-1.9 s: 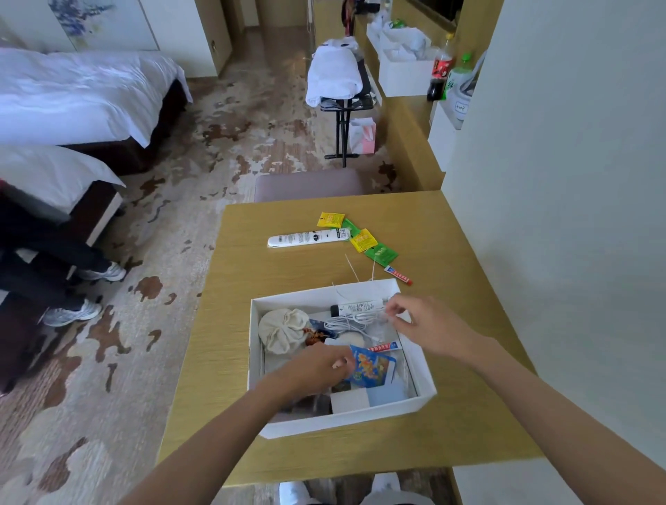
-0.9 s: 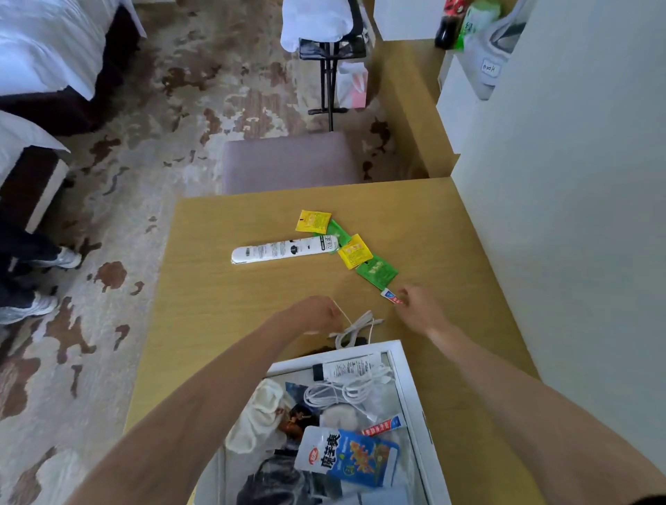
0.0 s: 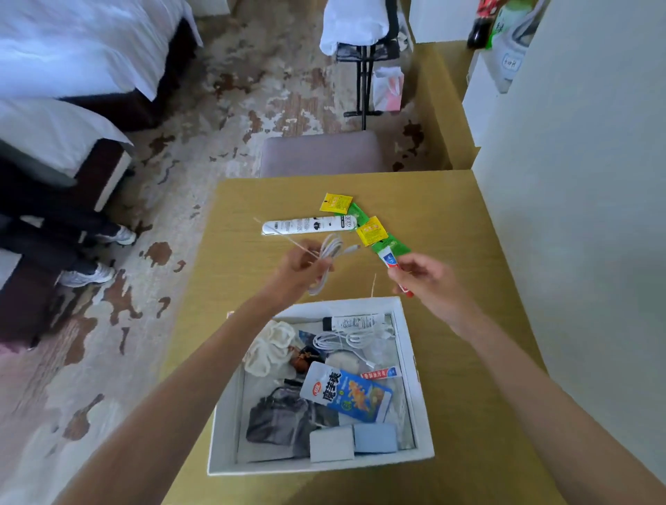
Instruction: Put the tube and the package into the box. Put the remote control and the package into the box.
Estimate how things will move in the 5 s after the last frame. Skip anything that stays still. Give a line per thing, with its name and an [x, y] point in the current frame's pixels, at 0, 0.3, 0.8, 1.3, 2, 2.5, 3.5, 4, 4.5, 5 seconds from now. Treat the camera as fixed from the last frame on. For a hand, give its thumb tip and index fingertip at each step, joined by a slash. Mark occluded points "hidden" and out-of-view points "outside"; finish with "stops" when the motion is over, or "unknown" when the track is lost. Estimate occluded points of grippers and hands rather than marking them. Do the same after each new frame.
coiled white charging cable: [327, 258] [295, 336] [318, 356] [361, 331] [327, 330] [304, 330] stops
small red and blue toothpaste tube: [394, 269] [355, 331] [354, 398] [351, 421] [351, 421] [351, 421] [351, 421] [351, 421] [351, 421] hidden
long white remote-shaped package: [309, 225] [309, 225] [309, 225] [309, 225] [309, 225] [309, 225] [306, 231] [315, 220] [307, 357] [343, 443]
yellow tea packet: [371, 231] [371, 231] [371, 231] [371, 231] [371, 231] [371, 231] [366, 233] [375, 214] [369, 302] [368, 356]
left hand: [329, 260]/[328, 258] [296, 349]/[294, 337] [303, 374]/[306, 367] [351, 338]/[351, 336] [306, 325]/[315, 309] [263, 303]/[272, 285] [310, 236]/[310, 219] [302, 241]/[301, 216] [295, 386]/[293, 344] [323, 452]/[337, 415]
right hand: [389, 273]/[387, 267] [357, 343]/[354, 340] [358, 394]/[350, 385] [395, 354]/[383, 355] [361, 336]/[351, 333] [374, 285]/[365, 283] [361, 233]/[374, 228] [380, 210]/[377, 212] [370, 301]/[371, 306] [370, 355]/[373, 362]

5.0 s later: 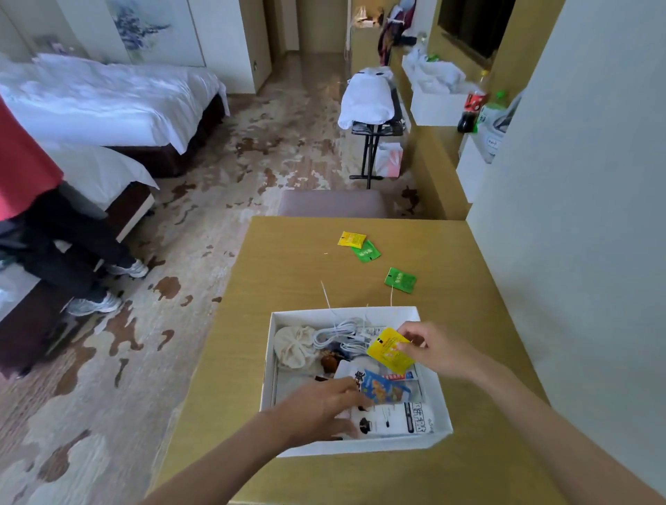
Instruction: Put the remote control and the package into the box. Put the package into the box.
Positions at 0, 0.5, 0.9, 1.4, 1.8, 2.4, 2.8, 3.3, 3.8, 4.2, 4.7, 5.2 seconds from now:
long white remote-shaped package: [373, 422] [353, 425] stops
yellow tea packet: [392, 350] [402, 391] [402, 396] [402, 395] [402, 395] [402, 395] [402, 395] [402, 395] [402, 395] [402, 395] hidden hidden
yellow tea packet: [352, 239] [352, 239] [352, 239] [352, 239] [352, 239] [354, 239] [349, 240] [349, 266] [370, 296] hidden hidden hidden
green tea packet: [401, 279] [401, 279] [401, 279] [401, 279] [398, 278] [400, 298] [411, 277] [375, 256] [382, 318] [403, 372] [404, 395] [404, 395]
left hand: [357, 424]/[367, 397] [334, 417]/[349, 410] [333, 364]/[345, 366] [328, 311]/[336, 313] [333, 250]/[344, 251] [349, 248]/[354, 234] [340, 239]/[339, 240] [349, 263]/[354, 260] [362, 318]/[370, 316] [364, 393]/[365, 396] [351, 395]/[356, 397] [312, 280]/[322, 276]
right hand: [397, 344]/[399, 350] [408, 373]/[401, 382] [416, 382]/[406, 387] [394, 306]/[392, 310] [405, 272]/[405, 274] [392, 288]/[403, 277] [410, 264]/[414, 258] [378, 249]/[381, 247] [383, 314]/[382, 304] [401, 369]/[402, 362] [391, 372]/[393, 359] [399, 274]/[393, 274]

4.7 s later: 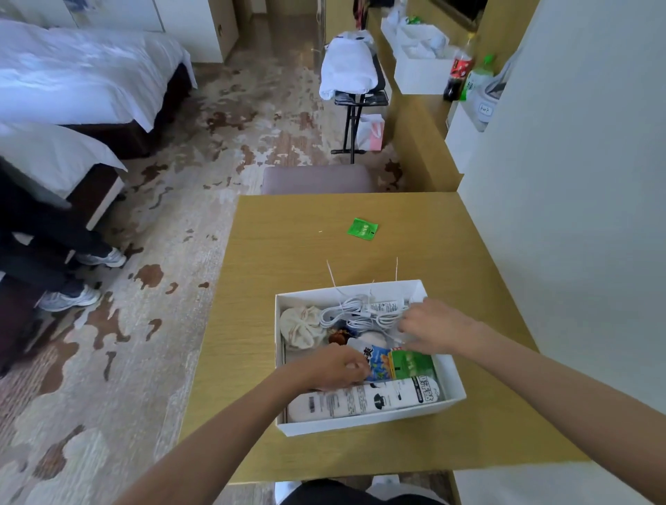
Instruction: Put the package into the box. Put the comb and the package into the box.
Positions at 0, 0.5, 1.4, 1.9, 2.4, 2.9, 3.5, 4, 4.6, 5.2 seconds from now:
green tea packet: [363, 229] [363, 229] [363, 229] [363, 229] [362, 238] [327, 254] [309, 331] [397, 338] [418, 354] [431, 353]
black comb: hidden hidden [354, 317] [396, 249] [420, 246] [380, 266] [341, 380] [366, 381] stops
left hand: [366, 369]/[369, 372] [318, 258]/[327, 254] [342, 298]/[339, 296] [349, 234]/[351, 226] [360, 240]/[358, 230] [316, 255]/[319, 254] [306, 328]/[306, 325] [395, 333]/[392, 334] [388, 342]/[399, 337] [413, 358]/[414, 342]
right hand: [402, 344]/[403, 332] [403, 248]/[397, 248] [378, 304]/[378, 297] [408, 261]/[406, 255] [428, 258]/[427, 255] [420, 270]/[417, 273] [362, 361]/[371, 371] [420, 320]/[418, 316] [437, 315]/[435, 312] [430, 308]/[425, 301]

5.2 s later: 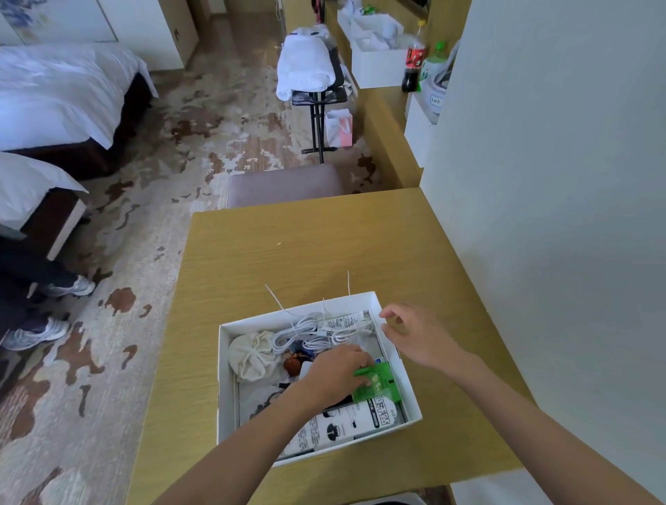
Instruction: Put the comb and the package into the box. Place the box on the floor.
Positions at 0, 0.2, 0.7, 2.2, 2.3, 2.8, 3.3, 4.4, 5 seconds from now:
white open cardboard box: [312, 377] [312, 377] [312, 377] [222, 346] [194, 356] outside outside hidden hidden
left hand: [370, 378]/[373, 359] [374, 375]/[376, 357] [365, 374]/[370, 358] [117, 386]/[119, 395] [79, 411]/[85, 416] outside unknown
right hand: [382, 323]/[378, 316] [385, 322]/[381, 314] [384, 329]/[382, 314] [288, 291]/[288, 271] [257, 294]/[255, 270] outside outside unknown

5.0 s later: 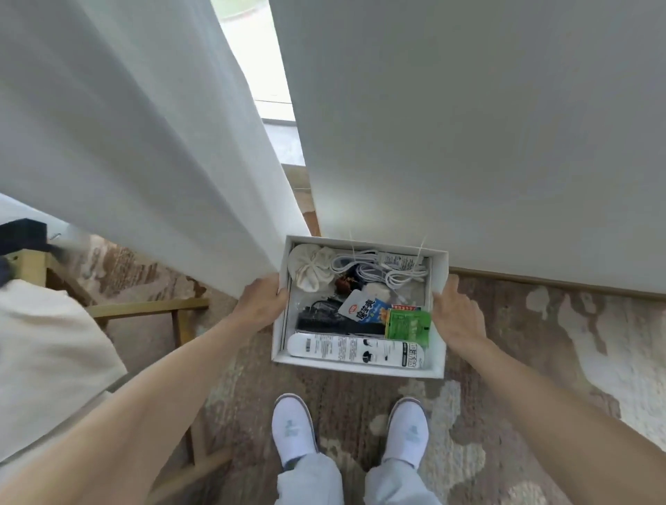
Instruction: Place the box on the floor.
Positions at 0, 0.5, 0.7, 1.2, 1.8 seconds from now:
white open cardboard box: [361, 306] [354, 286] [355, 284] stops
left hand: [282, 288]/[278, 297] [296, 282]/[295, 275] [307, 308]/[295, 279] [288, 293]/[290, 281] [287, 297]/[286, 286]
right hand: [439, 292]/[447, 288] [415, 289]/[422, 279] [414, 309]/[419, 297] [417, 307]/[420, 308] [421, 317]/[415, 310]

